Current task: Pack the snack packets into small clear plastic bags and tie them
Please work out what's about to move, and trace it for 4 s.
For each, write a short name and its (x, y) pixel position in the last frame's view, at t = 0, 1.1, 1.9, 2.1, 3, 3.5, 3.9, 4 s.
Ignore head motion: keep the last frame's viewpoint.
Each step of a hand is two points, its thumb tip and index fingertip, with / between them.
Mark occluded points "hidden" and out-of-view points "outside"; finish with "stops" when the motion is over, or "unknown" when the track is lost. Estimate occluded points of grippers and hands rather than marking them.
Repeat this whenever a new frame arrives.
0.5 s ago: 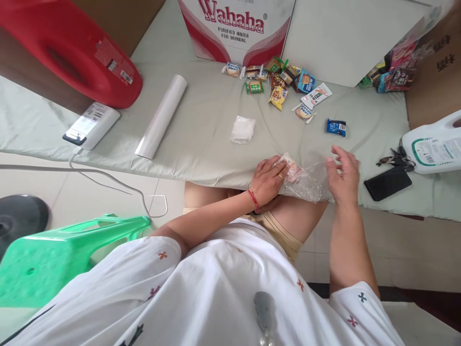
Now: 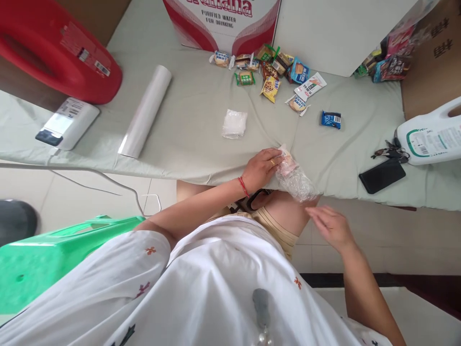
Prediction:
pink snack packet in clear plastic: (287, 167) (285, 165) (284, 166) (283, 170) (272, 169) (281, 185) (372, 85) (409, 45)
left hand: (279, 165)/(285, 160) (284, 158)/(283, 156) (277, 147)/(280, 148) (278, 153)/(281, 149) (278, 159)/(284, 147) (273, 170)/(276, 160) (235, 167)/(237, 170) (236, 169)/(240, 171)
right hand: (313, 214)/(304, 209) (289, 151)/(288, 150) (293, 151)/(288, 158) (291, 154)/(289, 166) (273, 174)/(278, 170) (287, 187)/(288, 182) unknown

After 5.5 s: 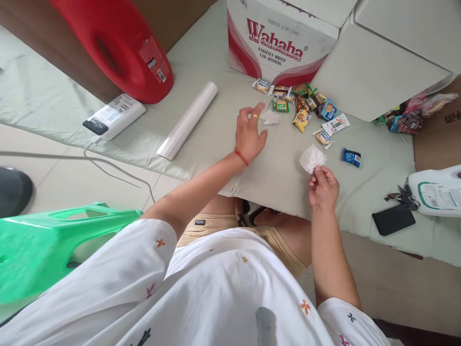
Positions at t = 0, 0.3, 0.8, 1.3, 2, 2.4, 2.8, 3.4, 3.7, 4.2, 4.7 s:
clear plastic sheet: (313, 159) (294, 172) (293, 190) (288, 194) (294, 192) (296, 185) (295, 192) (288, 189) (287, 187) (301, 186) (306, 185)
left hand: (275, 126)/(266, 116) (296, 169)/(287, 177) (286, 183)/(278, 188) (282, 184)/(276, 182) (291, 195)/(284, 197) (277, 176)/(267, 179) (276, 180)/(268, 181) (293, 190)/(290, 192) (290, 186)/(287, 192) (289, 188)/(281, 191) (294, 196)/(287, 197)
right hand: (316, 165)/(317, 168) (294, 186)/(291, 184) (304, 190)/(302, 192) (304, 194)/(303, 198) (302, 198)/(302, 196) (300, 207)/(295, 202) (311, 192)/(314, 191) (304, 203)/(303, 195) (285, 207)/(290, 197) (304, 199)/(304, 200) (314, 199)/(312, 202)

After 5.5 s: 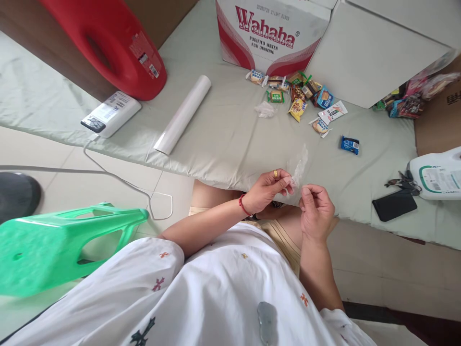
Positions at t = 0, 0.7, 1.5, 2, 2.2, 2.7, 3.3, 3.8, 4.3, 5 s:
clear plastic sheet: (297, 171) (293, 167) (298, 199) (294, 198) (287, 191) (288, 199) (302, 196) (304, 191) (295, 176) (296, 174)
left hand: (294, 178)/(291, 185) (280, 166)/(273, 171) (293, 188)/(288, 160) (283, 188)/(280, 192) (281, 185)/(277, 191) (282, 208)/(279, 209) (285, 200)/(281, 191) (287, 209)/(286, 201) (289, 182)/(280, 192) (296, 195)/(286, 193)
right hand: (303, 189)/(302, 190) (293, 193)/(299, 180) (316, 197)/(308, 196) (323, 186)/(326, 183) (313, 191)/(313, 190) (298, 184)/(296, 193) (314, 185)/(312, 186) (319, 183)/(314, 184) (284, 202)/(283, 198) (292, 196)/(291, 195)

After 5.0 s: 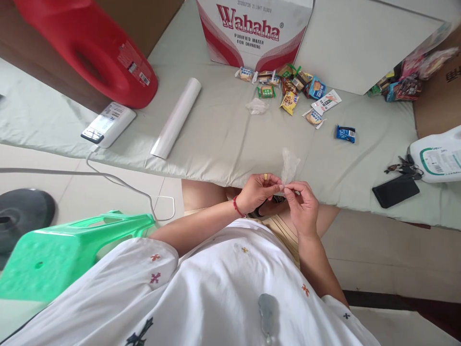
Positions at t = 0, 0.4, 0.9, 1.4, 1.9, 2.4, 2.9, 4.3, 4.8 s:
clear plastic sheet: (289, 167) (291, 178) (286, 187) (283, 177) (293, 184) (294, 182) (286, 171) (341, 203) (335, 213)
left hand: (290, 188)/(281, 187) (273, 183)/(269, 182) (274, 186)/(265, 185) (278, 178)/(270, 176) (270, 156)/(259, 161) (286, 160)/(289, 156) (260, 152)/(259, 153) (328, 202)/(326, 180) (313, 207)/(329, 209)
right hand: (287, 189)/(286, 188) (313, 185)/(313, 187) (300, 173)/(301, 172) (308, 166)/(308, 172) (321, 179)/(320, 185) (309, 175)/(307, 176) (316, 188)/(319, 184) (288, 203)/(279, 207) (283, 210)/(274, 213)

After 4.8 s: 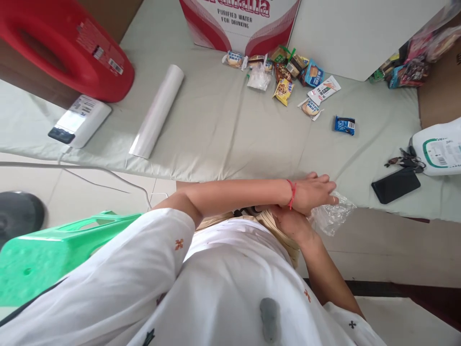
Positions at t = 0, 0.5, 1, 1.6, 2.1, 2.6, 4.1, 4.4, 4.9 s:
clear plastic sheet: (331, 211) (294, 169) (288, 178) (283, 165) (277, 161) (282, 162) (277, 135) (274, 146) (256, 144)
left hand: (308, 206)/(326, 207) (289, 153)/(284, 160) (290, 170)/(289, 173) (265, 142)/(269, 157) (239, 133)/(241, 145) (252, 137)/(255, 150) (248, 128)/(246, 142) (244, 127)/(240, 141) (231, 136)/(226, 146)
right hand: (278, 209)/(269, 212) (273, 215)/(263, 214) (304, 151)/(302, 160) (301, 155)/(304, 164) (326, 150)/(325, 158) (299, 148)/(292, 165) (297, 151)/(305, 157) (302, 153)/(308, 160) (281, 154)/(283, 162)

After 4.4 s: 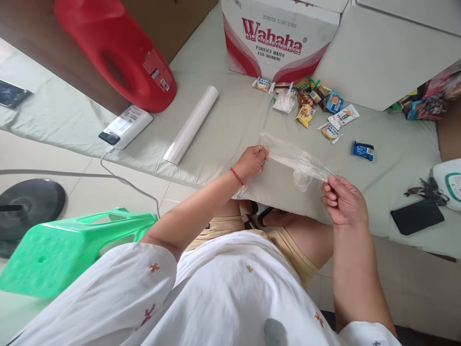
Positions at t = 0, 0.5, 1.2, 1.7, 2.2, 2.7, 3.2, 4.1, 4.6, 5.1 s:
clear plastic sheet: (299, 166) (282, 162) (285, 172) (288, 179) (280, 194) (294, 194) (293, 192) (287, 170) (289, 167) (292, 165)
yellow snack packet: (305, 115) (305, 115) (305, 115) (305, 115) (305, 115) (305, 115) (305, 115) (305, 115) (306, 115) (337, 123)
left hand: (270, 146)/(266, 158) (259, 152)/(253, 161) (268, 173)/(267, 191) (255, 167)/(240, 185) (230, 158)/(226, 164) (279, 190)/(280, 171) (281, 195)/(286, 176) (279, 157)/(279, 141) (276, 158)/(277, 142) (275, 156)/(276, 142)
right hand: (328, 177)/(332, 183) (307, 175)/(307, 182) (307, 182)/(305, 187) (333, 184)/(335, 187) (322, 194)/(323, 200) (329, 212)/(327, 215) (310, 174)/(310, 173) (288, 125)/(287, 128) (300, 111)/(317, 110) (330, 130)/(338, 116)

